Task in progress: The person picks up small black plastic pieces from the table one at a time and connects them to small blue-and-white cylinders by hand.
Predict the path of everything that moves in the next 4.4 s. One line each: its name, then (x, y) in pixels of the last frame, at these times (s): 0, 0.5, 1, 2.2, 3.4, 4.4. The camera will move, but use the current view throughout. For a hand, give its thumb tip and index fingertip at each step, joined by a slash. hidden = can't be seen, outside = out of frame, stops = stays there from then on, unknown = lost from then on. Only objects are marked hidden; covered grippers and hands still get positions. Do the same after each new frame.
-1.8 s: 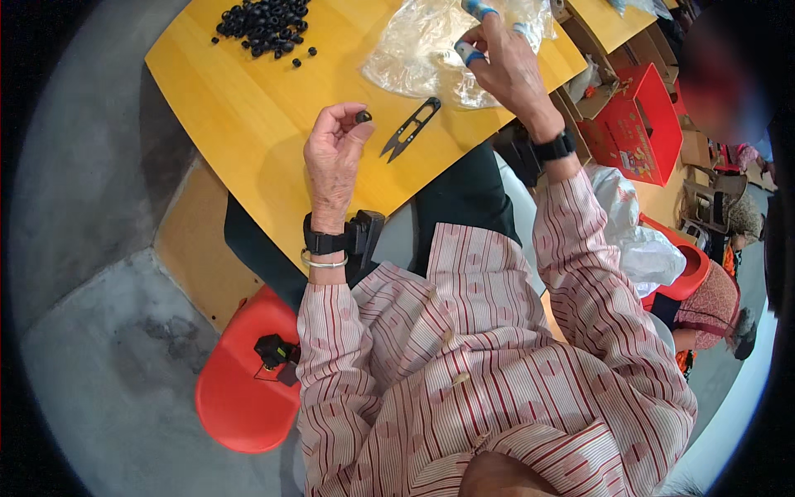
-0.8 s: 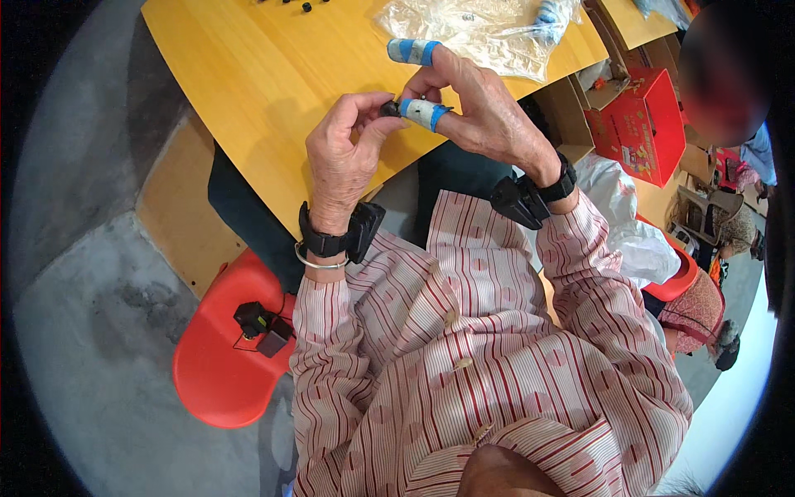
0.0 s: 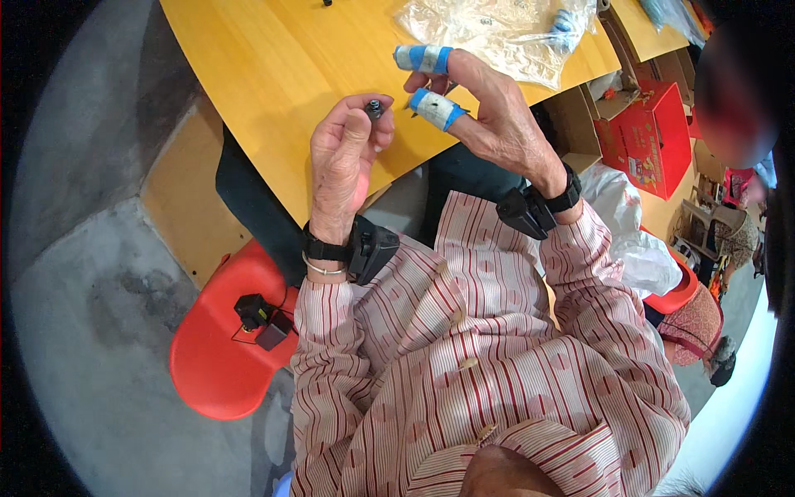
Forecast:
small black plastic barrel: (374, 109) (372, 111) (375, 112) (357, 113) (337, 103) hidden
left hand: (358, 110)/(384, 101) (342, 104)/(380, 102) (348, 101)/(386, 110) (347, 116)/(354, 108) (331, 109)/(333, 103) (318, 94)/(315, 92)
right hand: (419, 104)/(416, 73) (416, 114)/(394, 93) (408, 106)/(392, 76) (382, 15)/outside (385, 123)/(345, 86) (388, 129)/(363, 108)

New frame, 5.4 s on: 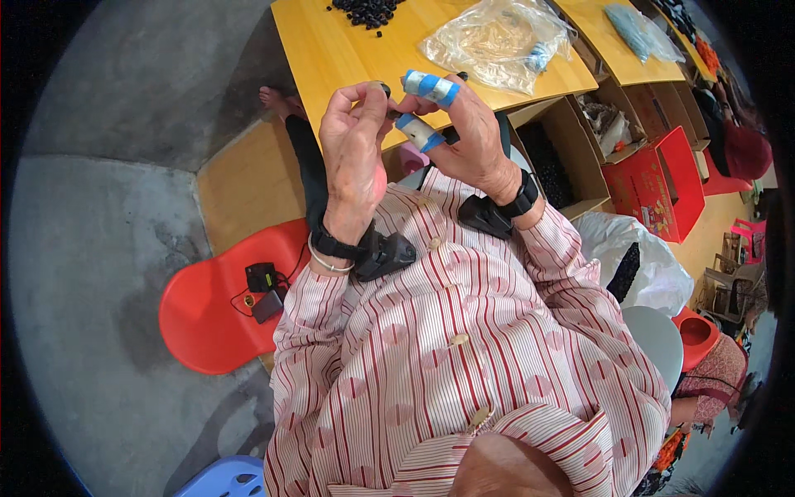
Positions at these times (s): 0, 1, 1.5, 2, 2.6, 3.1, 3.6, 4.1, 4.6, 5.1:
small black plastic barrel: (384, 91) (412, 124) (417, 130) (415, 134) (417, 135) (419, 136) (423, 131) (427, 126) (416, 129) (431, 134)
small black plastic plunger: (394, 114) (427, 121) (427, 130) hidden hidden hidden hidden (430, 123) (414, 119) (430, 123)
left hand: (376, 89)/(378, 89) (412, 136)/(411, 121) (417, 139)/(416, 128) (419, 140)/(417, 131) (416, 138)/(416, 132) (422, 142)/(417, 132) (419, 139)/(417, 133) (426, 136)/(426, 129) (413, 130)/(418, 125) (426, 129)/(436, 128)
right hand: (411, 127)/(408, 85) (441, 115)/(433, 75) (440, 123)/(429, 84) (432, 126)/(425, 92) (432, 121)/(425, 91) (440, 125)/(440, 99) (436, 130)/(433, 103) (445, 116)/(435, 85) (445, 136)/(441, 85) (445, 147)/(437, 116)

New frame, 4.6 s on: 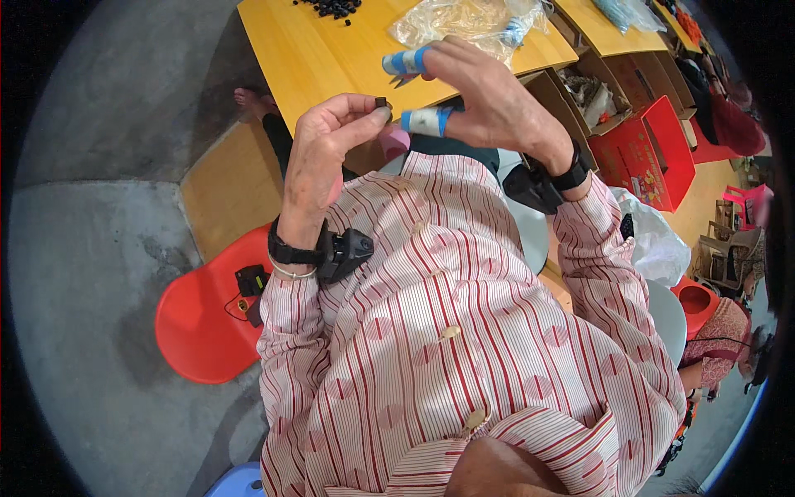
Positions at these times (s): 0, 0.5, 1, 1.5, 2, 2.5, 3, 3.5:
small black plastic barrel: (384, 112) (400, 116) (406, 112) (404, 120) (411, 133) hidden hidden hidden
small black plastic plunger: (380, 102) (397, 105) (406, 101) (405, 109) (413, 127) hidden hidden hidden
left hand: (380, 113)/(387, 108) (392, 110)/(405, 109) (375, 106)/(384, 107) (422, 167)/(412, 76) (410, 165)/(420, 99) (387, 131)/(383, 85) (342, 77)/(338, 69) (331, 26)/(324, 26)
right hand: (415, 116)/(405, 64) (417, 128)/(404, 96) (415, 130)/(405, 94) (409, 142)/(405, 107) (410, 159)/(412, 123) (462, 107)/(467, 82) (564, 118)/(567, 106) (543, 131)/(543, 120)

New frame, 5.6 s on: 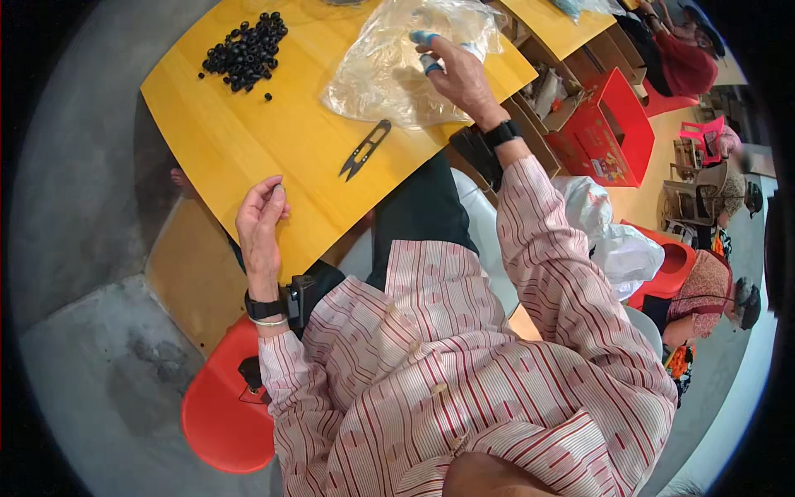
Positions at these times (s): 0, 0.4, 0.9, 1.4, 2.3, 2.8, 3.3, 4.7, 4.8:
small black plastic barrel: (278, 185) (276, 193) (279, 199) (280, 199) (304, 212) (316, 258) (316, 265) (291, 265) (296, 260)
left hand: (278, 191)/(279, 180) (279, 196)/(279, 184) (282, 202)/(279, 192) (284, 202)/(280, 192) (314, 223)/(304, 197) (326, 274)/(309, 241) (328, 278)/(311, 245) (294, 276)/(285, 255) (297, 273)/(289, 252)
right hand: (427, 58)/(422, 42) (426, 64)/(425, 52) (456, 62)/(451, 48) (443, 63)/(441, 52) (366, 156)/(327, 138) (356, 240)/(309, 249) (351, 279)/(323, 288) (282, 78)/(272, 64) (287, 78)/(274, 70)

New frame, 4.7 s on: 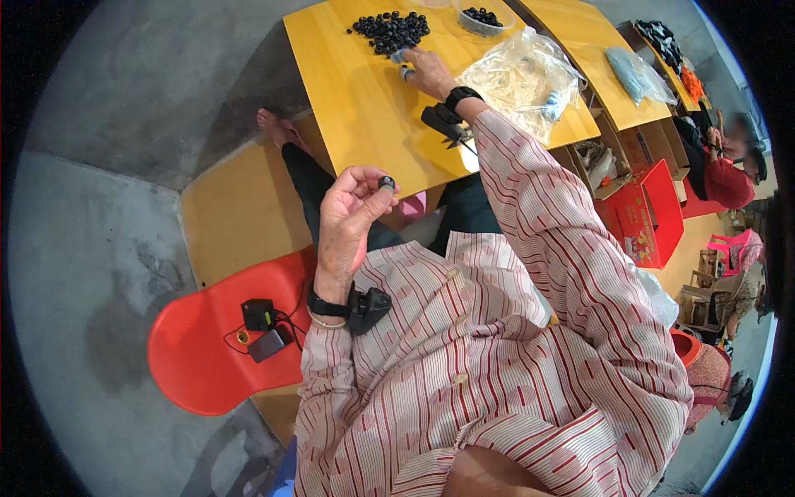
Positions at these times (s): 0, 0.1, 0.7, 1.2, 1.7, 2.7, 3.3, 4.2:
small black plastic barrel: (386, 184) (392, 182) (375, 150) (405, 150) (393, 149) (424, 160) (434, 167) (435, 174)
small black plastic plunger: hidden hidden hidden (425, 165) (417, 168) (452, 170) (454, 166) (450, 177)
left hand: (386, 193)/(384, 175) (389, 192)/(388, 175) (379, 157)/(372, 141) (407, 160)/(398, 139) (397, 156)/(386, 142) (423, 168)/(417, 143) (437, 181)/(432, 159) (436, 184)/(433, 166)
right hand: (406, 72)/(401, 59) (408, 75)/(401, 64) (421, 145)/(419, 89) (438, 170)/(433, 120) (430, 181)/(426, 136) (462, 172)/(473, 121) (465, 167)/(462, 124) (465, 173)/(458, 150)

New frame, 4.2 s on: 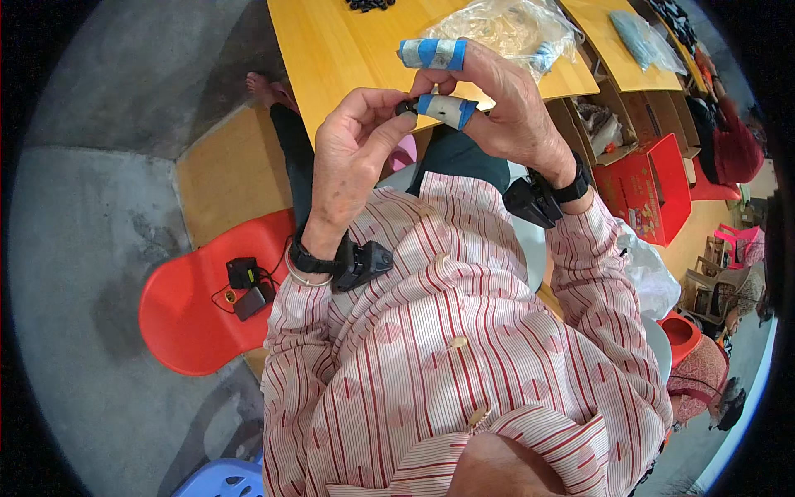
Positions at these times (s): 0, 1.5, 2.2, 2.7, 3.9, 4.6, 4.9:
small black plastic barrel: (405, 108) (405, 119) (399, 121) (393, 116) (410, 124) (420, 129) (418, 140)
small black plastic plunger: (415, 103) (412, 114) (405, 117) (392, 106) (408, 112) (424, 118) (423, 128)
left hand: (406, 118)/(404, 100) (405, 126)/(407, 115) (402, 127)/(400, 119) (385, 121)/(392, 111) (397, 116)/(411, 113) (420, 159)/(400, 100) (434, 190)/(429, 102)
right hand: (436, 104)/(424, 74) (435, 108)/(420, 82) (435, 109)/(420, 93) (428, 123)/(411, 87) (424, 133)/(417, 105) (419, 145)/(425, 111) (417, 162)/(428, 127)

